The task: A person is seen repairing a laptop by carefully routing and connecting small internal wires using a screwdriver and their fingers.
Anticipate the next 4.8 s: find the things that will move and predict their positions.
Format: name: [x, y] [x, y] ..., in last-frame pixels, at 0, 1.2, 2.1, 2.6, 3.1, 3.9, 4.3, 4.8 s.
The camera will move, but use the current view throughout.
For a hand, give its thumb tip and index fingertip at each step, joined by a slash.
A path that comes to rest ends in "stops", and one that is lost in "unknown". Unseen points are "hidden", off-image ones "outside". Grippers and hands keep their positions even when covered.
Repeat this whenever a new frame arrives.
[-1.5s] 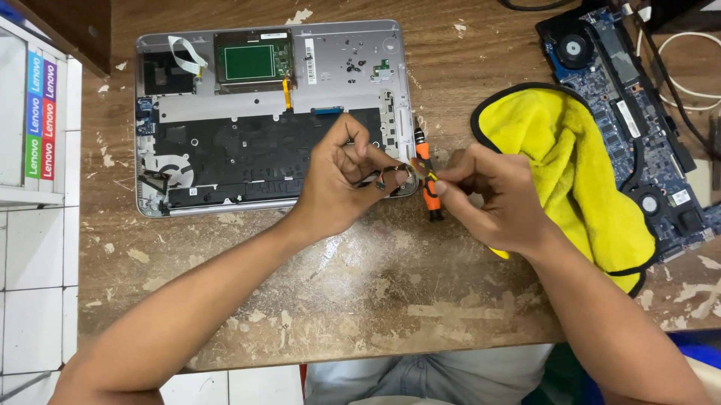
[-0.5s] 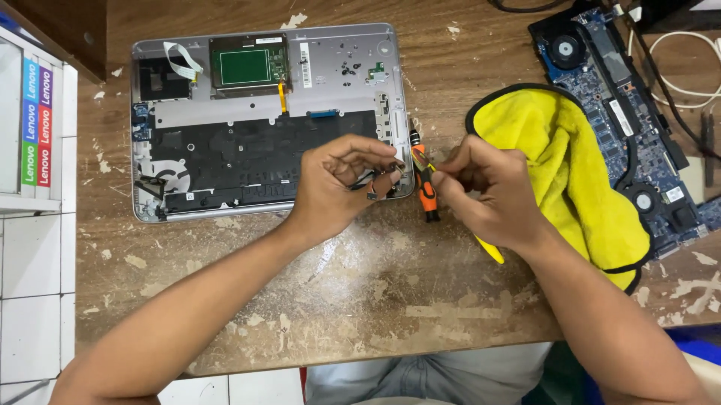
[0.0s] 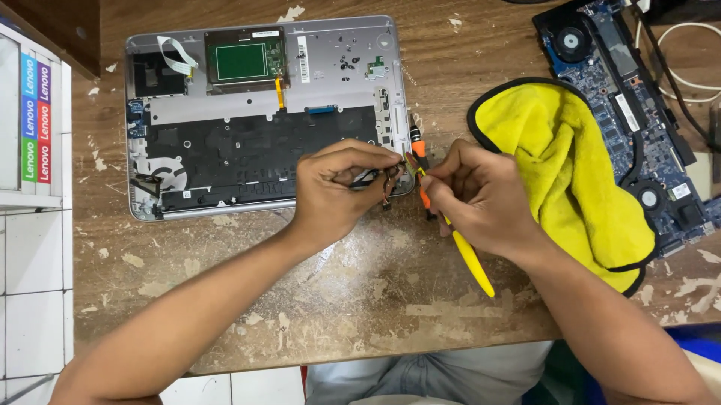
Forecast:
yellow toothbrush: [453, 228] [459, 229] [474, 225] [473, 225] [457, 234] [453, 225] [454, 224] [459, 219]
small wire cable with connector: [389, 181] [399, 204] [397, 204] stops
left hand: [408, 176]/[401, 159] [415, 192]/[409, 182] [410, 189]/[404, 176] [410, 195]/[386, 177] [404, 200]/[361, 176] stops
right hand: [427, 183]/[427, 183] [427, 185]/[427, 185] [441, 183]/[438, 182] [438, 187]/[444, 186] [426, 199]/[431, 198] [422, 191]/[428, 192] [424, 190]/[428, 190] [430, 187]/[436, 185]

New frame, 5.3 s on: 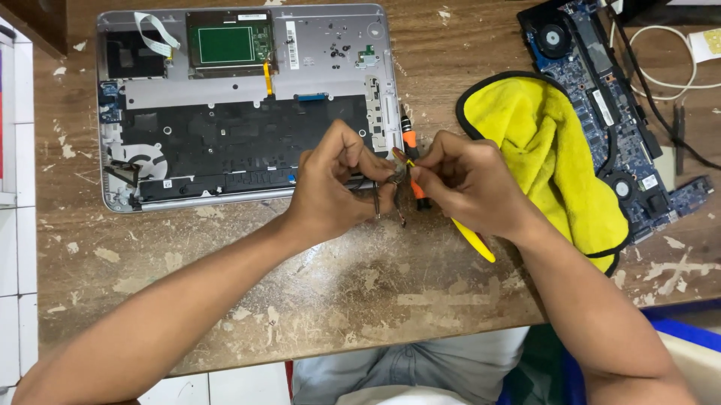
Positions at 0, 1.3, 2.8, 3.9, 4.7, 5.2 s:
yellow toothbrush: [446, 208] [461, 192] [454, 204] [452, 207] [456, 192] [456, 198]
small wire cable with connector: [386, 194] [378, 182] [380, 182] [383, 182] [376, 175] [382, 177]
left hand: [398, 185]/[354, 168] [398, 185]/[363, 148] [399, 182]/[363, 143] [403, 181]/[362, 147] [398, 176]/[385, 143] [399, 176]/[362, 145]
right hand: [417, 175]/[421, 176] [437, 166]/[447, 167] [430, 173]/[438, 169] [423, 179]/[432, 180] [436, 174]/[434, 165] [420, 174]/[428, 173]

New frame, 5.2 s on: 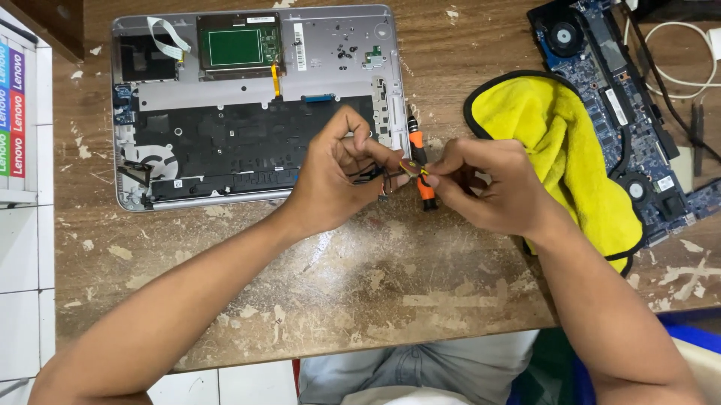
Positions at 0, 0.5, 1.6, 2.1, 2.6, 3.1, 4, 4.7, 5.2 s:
yellow toothbrush: [463, 200] [464, 202] [463, 193] [475, 182] [471, 170] [465, 174] [478, 162] [458, 187] [463, 188]
small wire cable with connector: [388, 179] [386, 175] [387, 181] [377, 165] [376, 155] [378, 163] [382, 159] [378, 168] [384, 172]
left hand: [405, 178]/[368, 147] [402, 175]/[362, 145] [407, 178]/[366, 147] [399, 167]/[388, 138] [394, 160]/[398, 143] [395, 167]/[401, 156] [398, 162]/[402, 149] [393, 166]/[388, 142] [400, 173]/[362, 134]
right hand: [427, 175]/[434, 174] [428, 177]/[435, 178] [425, 171]/[429, 175] [442, 165]/[443, 158] [433, 151]/[420, 141] [426, 159]/[418, 166] [437, 143]/[427, 147] [417, 168]/[413, 167] [423, 168]/[421, 171]

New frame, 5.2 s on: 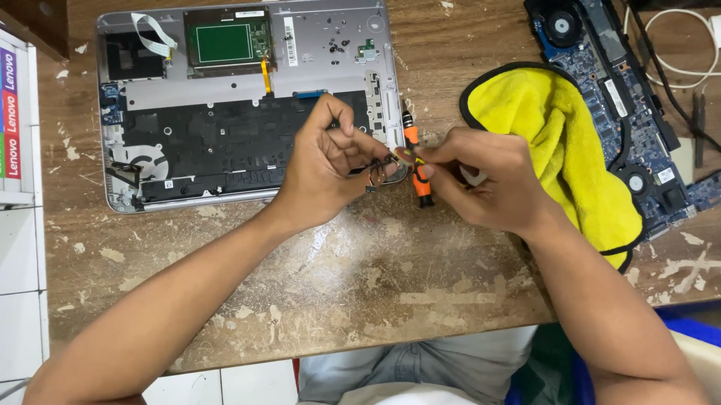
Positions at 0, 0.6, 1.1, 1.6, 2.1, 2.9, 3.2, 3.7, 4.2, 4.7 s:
small wire cable with connector: [379, 169] [383, 171] [378, 169] [388, 186] [376, 178] [382, 176] [383, 177] [377, 167] [377, 170] [371, 161]
left hand: [395, 170]/[355, 130] [397, 173]/[353, 134] [394, 169]/[351, 135] [401, 182]/[359, 147] [395, 176]/[353, 143] [400, 178]/[355, 142] [397, 177]/[352, 144] [391, 169]/[347, 142] [391, 170]/[348, 142] [384, 160]/[342, 135]

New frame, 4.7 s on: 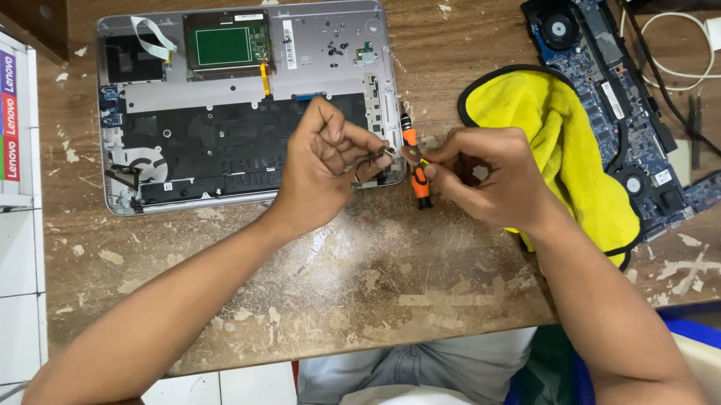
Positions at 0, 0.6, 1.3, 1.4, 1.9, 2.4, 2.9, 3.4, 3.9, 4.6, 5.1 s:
small wire cable with connector: [370, 163] [379, 177] [379, 179] [381, 179] [378, 181] [383, 180] [380, 183] [379, 178] stops
left hand: [383, 163]/[341, 137] [396, 179]/[358, 145] [396, 177]/[355, 145] [395, 178]/[355, 146] [394, 180]/[354, 146] [398, 182]/[358, 146] [395, 182]/[361, 147] [396, 181]/[363, 145] [395, 177]/[378, 149] [394, 178]/[378, 150] [397, 180]/[366, 145]
right hand: [426, 167]/[427, 166] [417, 163]/[420, 165] [419, 167]/[418, 170] [416, 164]/[417, 167] [419, 175]/[418, 178] [412, 170]/[411, 175] [412, 184]/[413, 187] [417, 162]/[417, 161] [424, 158]/[425, 156] [414, 168]/[416, 171] [414, 170]/[414, 171]

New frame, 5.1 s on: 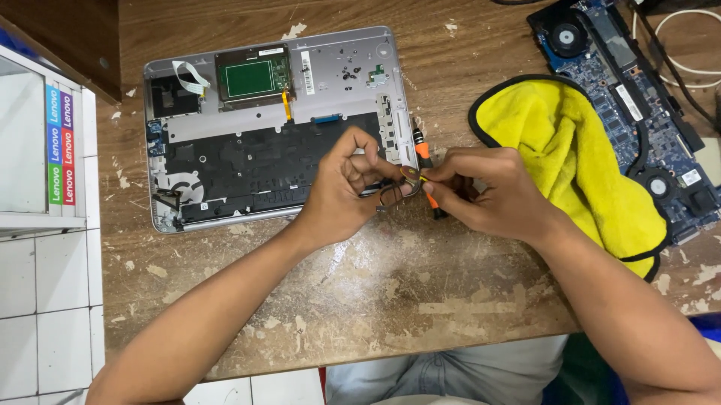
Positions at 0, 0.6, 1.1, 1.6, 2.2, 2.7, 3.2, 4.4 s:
yellow toothbrush: [462, 199] [462, 202] [460, 201] [459, 203] [481, 194] [466, 197] [461, 199] [455, 203]
small wire cable with connector: [391, 189] [393, 196] [391, 196] [398, 202] [387, 180] [394, 198] [384, 189] [389, 198]
left hand: [410, 193]/[379, 163] [408, 196]/[373, 162] [408, 193]/[372, 161] [408, 201]/[374, 166] [398, 181]/[358, 152] [410, 199]/[373, 164] [402, 190]/[362, 158] [406, 201]/[367, 163]
right hand: [425, 183]/[425, 184] [424, 187]/[424, 189] [421, 186]/[425, 191] [422, 191]/[424, 192] [447, 168]/[451, 171] [426, 178]/[428, 179] [418, 186]/[422, 186] [413, 187]/[411, 188]

